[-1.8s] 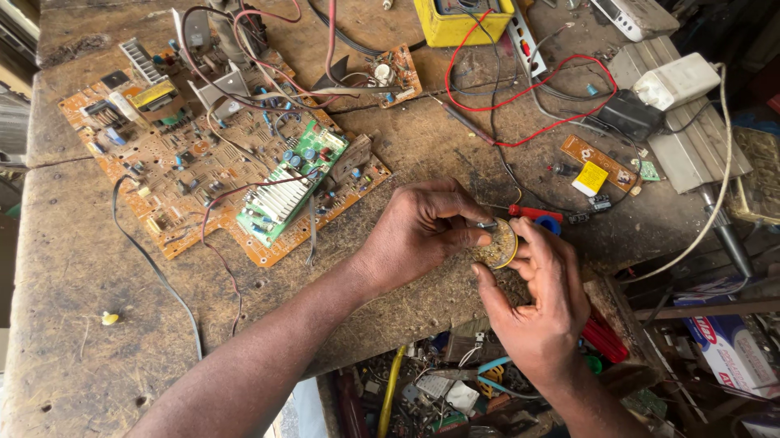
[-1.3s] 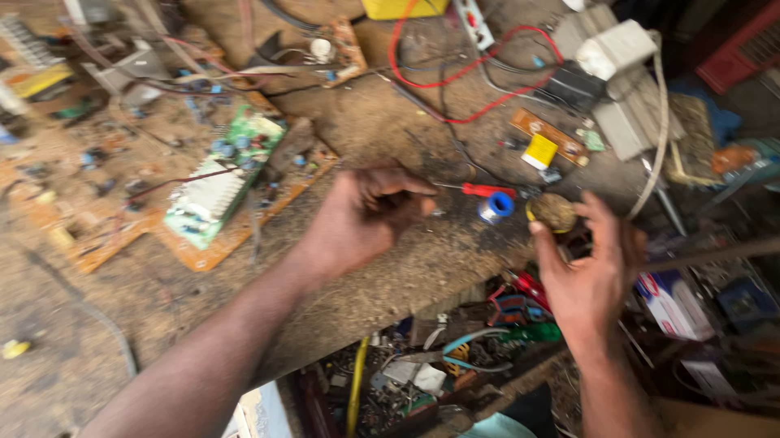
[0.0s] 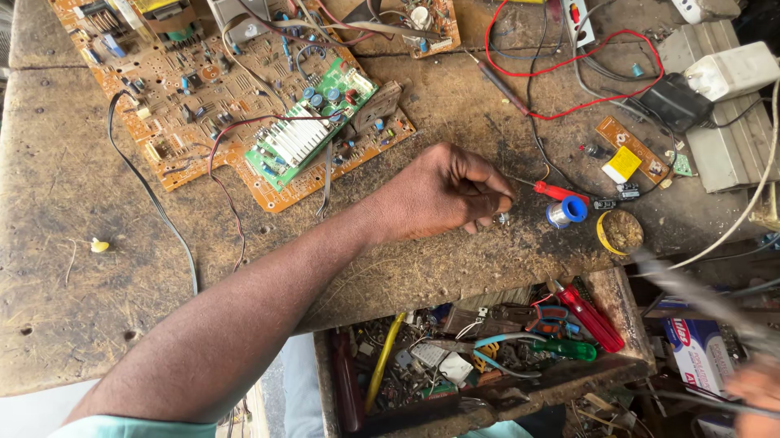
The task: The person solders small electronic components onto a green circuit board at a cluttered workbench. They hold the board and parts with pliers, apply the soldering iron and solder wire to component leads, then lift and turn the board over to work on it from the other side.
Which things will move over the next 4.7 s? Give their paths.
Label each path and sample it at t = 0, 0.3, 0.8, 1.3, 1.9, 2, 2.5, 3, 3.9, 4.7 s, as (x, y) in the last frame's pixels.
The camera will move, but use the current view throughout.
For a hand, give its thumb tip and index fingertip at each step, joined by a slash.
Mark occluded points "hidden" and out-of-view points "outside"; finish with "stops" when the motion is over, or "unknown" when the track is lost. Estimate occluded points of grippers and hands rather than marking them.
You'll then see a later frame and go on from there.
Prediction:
soldering iron: (707, 304) (643, 297) (626, 289) (625, 290) (625, 289) (625, 289) (621, 294) (620, 290) (620, 289) (625, 293)
left hand: (497, 208)/(512, 205) (507, 213)/(516, 210) (511, 219)/(520, 214) stops
right hand: (727, 340)/(731, 329) (686, 325)/(689, 319) (664, 310)/(666, 310) (665, 312)/(666, 307) (662, 311)/(664, 305) (660, 312)/(664, 306) (662, 314)/(659, 305) (657, 313)/(660, 308) (658, 310)/(658, 305) (664, 317)/(668, 309)

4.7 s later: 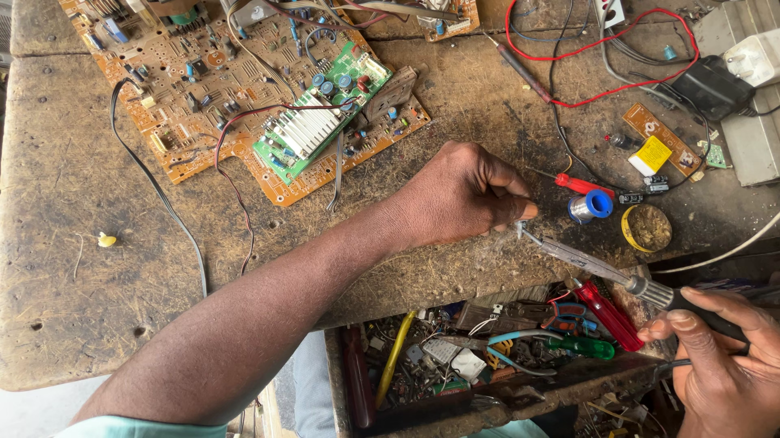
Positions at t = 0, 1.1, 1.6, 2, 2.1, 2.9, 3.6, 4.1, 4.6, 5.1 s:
tiny metal electronic component: (522, 226) (522, 222) (523, 224) (510, 225) (496, 222) (517, 210) (514, 205) (515, 213) (518, 221) (518, 222)
soldering iron: (643, 288) (649, 288) (638, 283) (661, 297) outside hidden hidden hidden hidden hidden
long-nose pliers with light blue handles: (487, 344) (487, 344) (487, 344) (487, 344) (487, 344) (487, 344) (494, 350) (557, 312) (525, 293) (524, 292)
left hand: (525, 212)/(528, 209) (521, 212)/(531, 204) (521, 214)/(530, 207) (499, 211)/(518, 202) (483, 215)/(504, 207) (507, 194)/(520, 192) (501, 195)/(517, 190) (509, 199)/(524, 195) (513, 208)/(526, 206) (511, 211)/(525, 208)
right hand: (684, 314)/(690, 306) (697, 311)/(690, 305) (677, 303)/(677, 300) (730, 325)/(725, 321) outside (751, 227)/(746, 218) (494, 369)/(494, 334) (553, 344)/(528, 304) (524, 316)/(499, 284) (525, 315)/(498, 283)

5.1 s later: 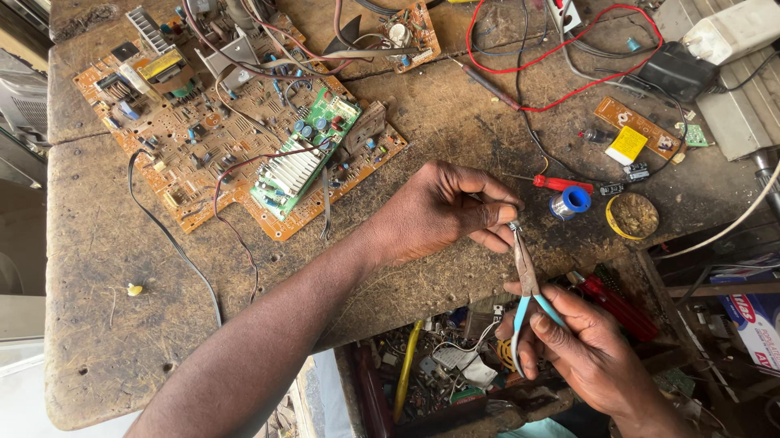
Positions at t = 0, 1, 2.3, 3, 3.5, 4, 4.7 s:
tiny metal electronic component: (514, 225) (510, 230) (512, 239) (511, 242) (507, 241) (502, 194) (585, 176)
long-nose pliers with light blue handles: (530, 293) (527, 294) (538, 302) (536, 301) (532, 300) (523, 336) (512, 347)
left hand: (505, 216)/(520, 210) (503, 218)/(516, 215) (506, 226)/(519, 225) (506, 230)/(521, 226) (504, 227)/(519, 225) (493, 209)/(519, 189) (532, 224)/(534, 210)
right hand: (541, 316)/(511, 287) (539, 314)/(508, 291) (553, 325)/(518, 299) (550, 321)/(516, 299) (546, 322)/(512, 297) (529, 355)/(524, 316) (533, 229)/(537, 205)

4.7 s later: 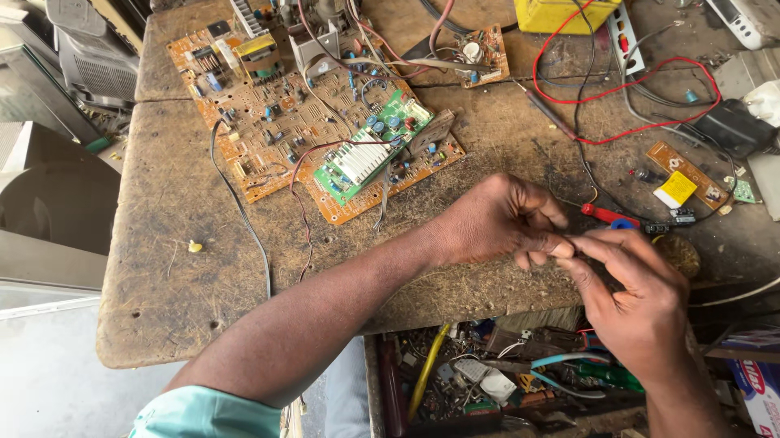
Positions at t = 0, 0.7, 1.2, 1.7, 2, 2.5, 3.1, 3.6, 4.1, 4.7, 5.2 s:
tiny metal electronic component: (622, 215) (706, 211) hidden hidden hidden hidden hidden hidden hidden hidden hidden
green circuit board with heatsink: (373, 147) (373, 147) (373, 147) (373, 147) (373, 147) (380, 127) (595, 182) (576, 210) (588, 205) (575, 193) (593, 195)
left hand: (564, 253)/(565, 240) (524, 216)/(532, 197) (513, 218)/(528, 194) (490, 120)/(499, 57) (391, 105)/(311, 3) (358, 148)/(342, 61) (503, 196)/(549, 92) (525, 244)/(545, 156) (530, 238)/(539, 149) (526, 253)/(529, 126) (514, 192)/(534, 168)
right hand: (565, 257)/(573, 234) (705, 222)/(721, 206) (738, 231)/(737, 225) (744, 222)/(722, 207) (732, 208)/(731, 193) (710, 198)/(714, 182) (707, 206)/(706, 195) (741, 227)/(742, 212) (639, 275)/(766, 214) (590, 222)/(634, 178) (619, 221)/(648, 175)

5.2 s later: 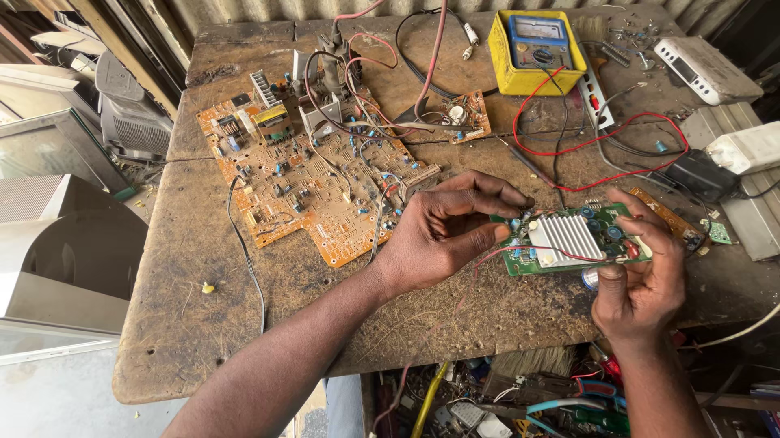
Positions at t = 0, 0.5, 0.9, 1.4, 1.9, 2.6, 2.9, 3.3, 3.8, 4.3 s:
left hand: (503, 236)/(520, 214) (503, 235)/(519, 212) (504, 240)/(521, 210) (502, 245)/(521, 212) (498, 239)/(516, 210) (488, 246)/(512, 208) (493, 254)/(517, 204) (503, 263)/(526, 206) (512, 269)/(534, 219) (511, 265)/(540, 230)
right hand: (604, 263)/(629, 219) (600, 257)/(625, 217) (598, 252)/(630, 218) (591, 257)/(636, 218) (581, 265)/(635, 224) (573, 267)/(626, 228) (578, 266)/(629, 227) (595, 262)/(638, 218) (608, 247)/(633, 211) (598, 249)/(638, 218)

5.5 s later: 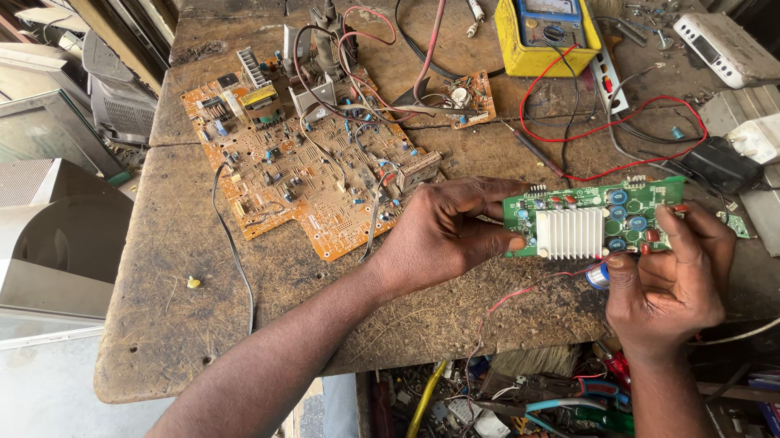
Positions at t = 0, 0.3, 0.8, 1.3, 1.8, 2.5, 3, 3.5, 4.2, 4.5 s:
green circuit board with heatsink: (591, 220) (589, 222) (586, 221) (584, 221) (583, 223) (579, 222) (594, 224) (605, 239) (596, 235) (586, 230)
left hand: (514, 244)/(527, 190) (512, 235)/(522, 197) (509, 222)/(523, 201) (514, 237)/(521, 200) (510, 223)/(517, 204) (511, 220)/(517, 206) (509, 241)/(526, 209) (514, 250)/(527, 220) (505, 245)/(519, 214) (508, 244)/(515, 211)
right hand: (612, 251)/(662, 205) (609, 249)/(661, 212) (616, 247)/(656, 205) (616, 245)/(656, 199) (611, 244)/(652, 203) (606, 248)/(651, 205) (602, 250)/(655, 228) (603, 256)/(675, 262) (595, 259)/(663, 256) (593, 261)/(649, 234)

